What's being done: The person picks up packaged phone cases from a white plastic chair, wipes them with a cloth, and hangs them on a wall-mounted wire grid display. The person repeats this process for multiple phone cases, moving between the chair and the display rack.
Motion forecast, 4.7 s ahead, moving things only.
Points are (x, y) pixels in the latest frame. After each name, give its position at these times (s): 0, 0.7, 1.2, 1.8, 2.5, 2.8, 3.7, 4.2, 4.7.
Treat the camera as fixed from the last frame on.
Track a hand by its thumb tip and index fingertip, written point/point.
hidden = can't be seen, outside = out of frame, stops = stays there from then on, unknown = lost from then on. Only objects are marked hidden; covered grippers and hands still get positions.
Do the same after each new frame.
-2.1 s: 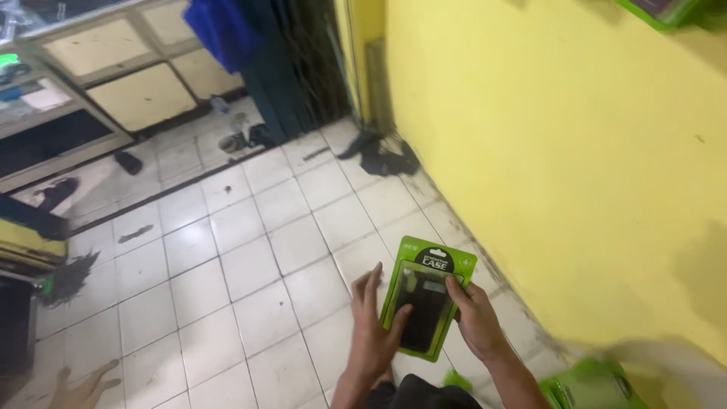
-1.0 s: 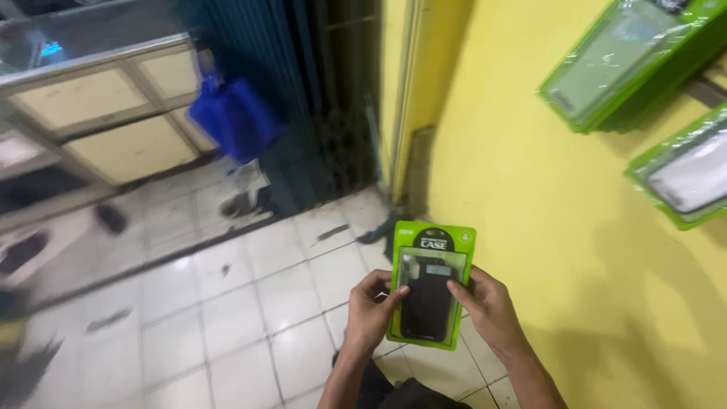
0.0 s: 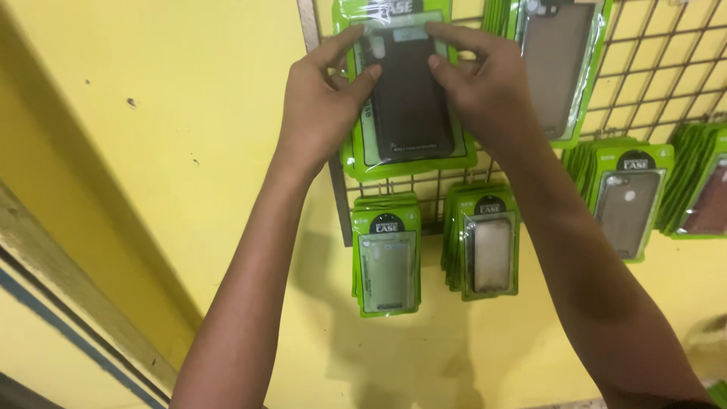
black phone case in green packaging: (403, 77) (339, 125) hidden hidden hidden hidden hidden hidden hidden
left hand: (378, 79)/(360, 25) (498, 358)/(498, 340) outside outside outside outside outside outside outside
right hand: (428, 64)/(424, 28) (550, 381)/(546, 359) outside outside outside outside outside outside outside

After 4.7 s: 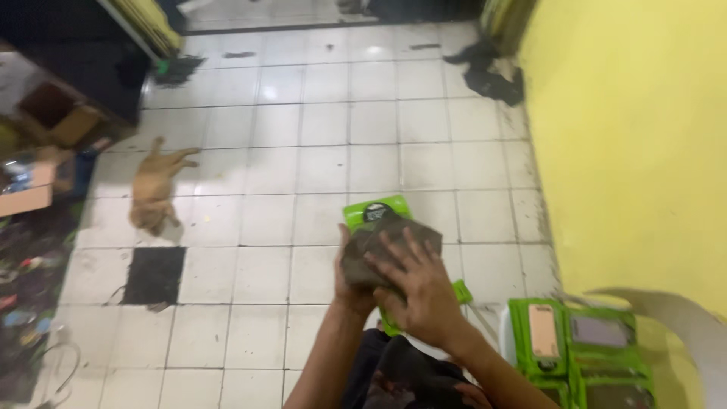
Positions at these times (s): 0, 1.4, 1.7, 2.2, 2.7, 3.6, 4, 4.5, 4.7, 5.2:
pale green phone case in green packaging: (384, 256) (391, 257) (390, 206) (450, 213) (463, 267) (459, 267) (380, 194) (387, 71) (426, 5) outside
gray-brown wiping cloth: (389, 252) (413, 180) (392, 215) (457, 247) (519, 323) (539, 326) (554, 342) stops
left hand: (345, 225)/(391, 216) (353, 222)/(393, 211) (349, 199)/(397, 193) (420, 208)/(422, 191) (439, 257)/(435, 247) (435, 259)/(433, 250) (371, 194)/(369, 178) (374, 86)/(377, 62) (402, 41)/(403, 16) outside
right hand: (375, 295)/(371, 256) (383, 230)/(398, 191) (357, 269)/(382, 219) (432, 277)/(439, 258) (528, 329)/(519, 325) (497, 320)/(506, 321) (425, 201)/(425, 195) (411, 88)/(416, 82) (446, 24)/(451, 20) outside

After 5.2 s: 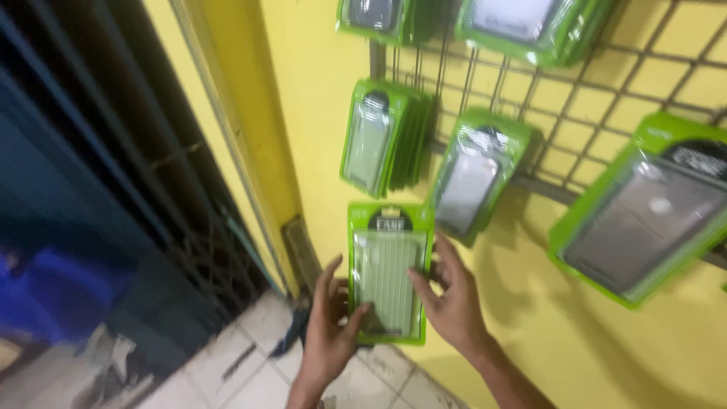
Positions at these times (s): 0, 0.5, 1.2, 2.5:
pale green phone case in green packaging: (389, 274) outside outside hidden
left hand: (369, 310)/(341, 260) outside outside outside
right hand: (412, 277)/(430, 236) outside outside outside

